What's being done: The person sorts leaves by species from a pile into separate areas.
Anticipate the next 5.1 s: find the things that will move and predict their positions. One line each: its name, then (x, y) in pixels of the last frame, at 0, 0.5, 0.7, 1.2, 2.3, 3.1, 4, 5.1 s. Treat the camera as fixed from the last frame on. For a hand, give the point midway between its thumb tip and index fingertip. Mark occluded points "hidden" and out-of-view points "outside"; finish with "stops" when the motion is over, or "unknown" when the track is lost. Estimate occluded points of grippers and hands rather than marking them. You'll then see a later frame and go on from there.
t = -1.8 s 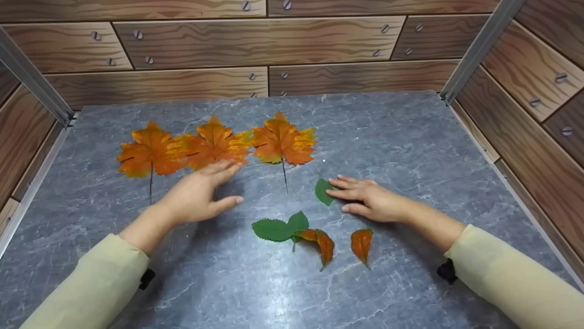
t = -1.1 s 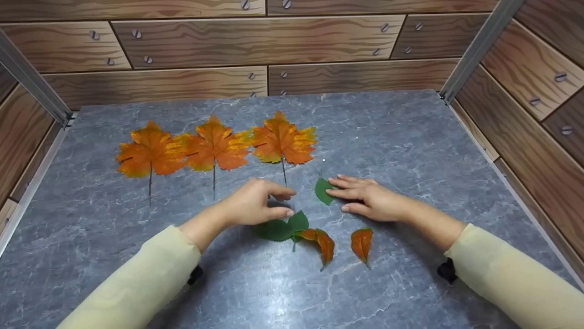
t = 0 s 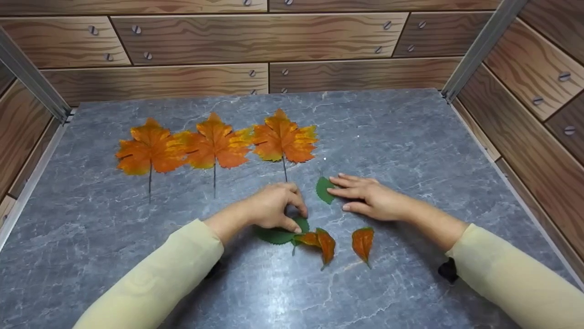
small green leaf: (302, 225) (300, 234) (298, 234) (299, 234) (300, 188) (300, 194) stops
left hand: (313, 227) (309, 238) (307, 238) (308, 231) (308, 192) (307, 202) (312, 205) (287, 241)

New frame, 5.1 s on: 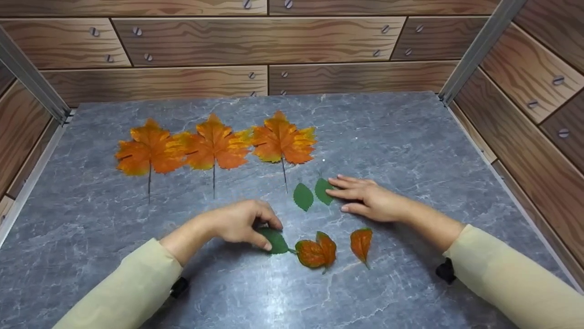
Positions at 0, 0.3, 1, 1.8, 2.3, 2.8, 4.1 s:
small green leaf: (275, 241) (274, 244) (272, 242) (269, 185) (275, 187) (276, 193) (276, 196)
left hand: (286, 241) (285, 244) (285, 241) (280, 182) (281, 190) (283, 195) (283, 202)

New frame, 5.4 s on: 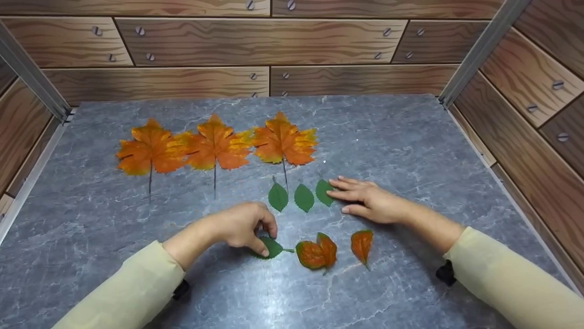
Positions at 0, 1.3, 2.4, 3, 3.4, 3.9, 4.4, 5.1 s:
small green leaf: (269, 248) (254, 203) (253, 200) stops
left hand: (279, 249) (272, 208) (263, 201) (263, 202) (264, 200) (270, 197) (301, 234) (316, 255)

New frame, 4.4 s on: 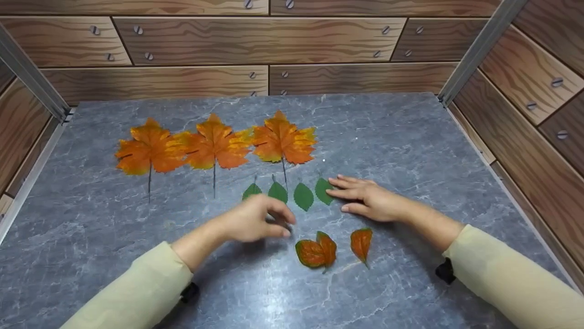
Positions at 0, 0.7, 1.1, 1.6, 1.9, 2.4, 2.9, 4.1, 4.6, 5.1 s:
small orange leaf with green edge: (309, 254) (311, 256) (286, 242) (215, 223) (169, 227) (140, 223) (138, 219) (138, 213) stops
left hand: (301, 232) (316, 254) (294, 246) (229, 228) (186, 223) (157, 220) (157, 217) stops

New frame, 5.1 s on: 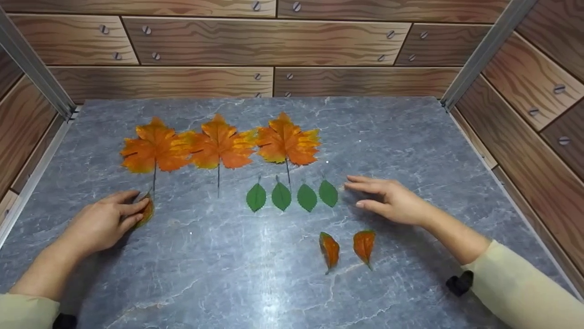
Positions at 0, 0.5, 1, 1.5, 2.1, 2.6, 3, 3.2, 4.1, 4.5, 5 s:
small orange leaf: (363, 246) (363, 246) (364, 245) (368, 243) (350, 211) (296, 190) (268, 177) (251, 172) (170, 195) (166, 205) (167, 208)
right hand: (358, 199) (367, 218) (373, 239) (371, 250) (357, 214) (313, 193) (282, 179) (257, 168) (183, 191) (179, 201) (180, 203)

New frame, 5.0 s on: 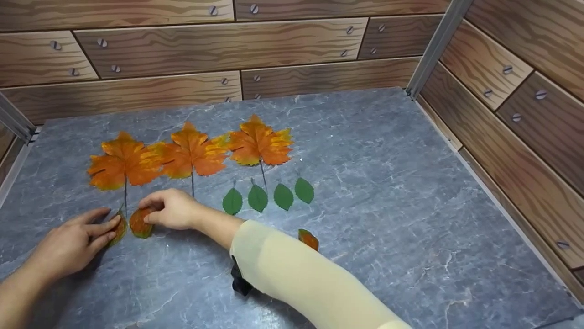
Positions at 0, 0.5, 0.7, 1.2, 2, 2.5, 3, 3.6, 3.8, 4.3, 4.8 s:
curled small orange leaf: (308, 239) (308, 239) (308, 239) (308, 239) (308, 239) (308, 239) (308, 246) (299, 243) (297, 239) (279, 222) (224, 203)
right hand: (154, 217) (153, 217) (153, 215) (171, 186) (281, 203) (312, 238) (308, 252) (308, 246) (306, 242) (286, 222) (234, 204)

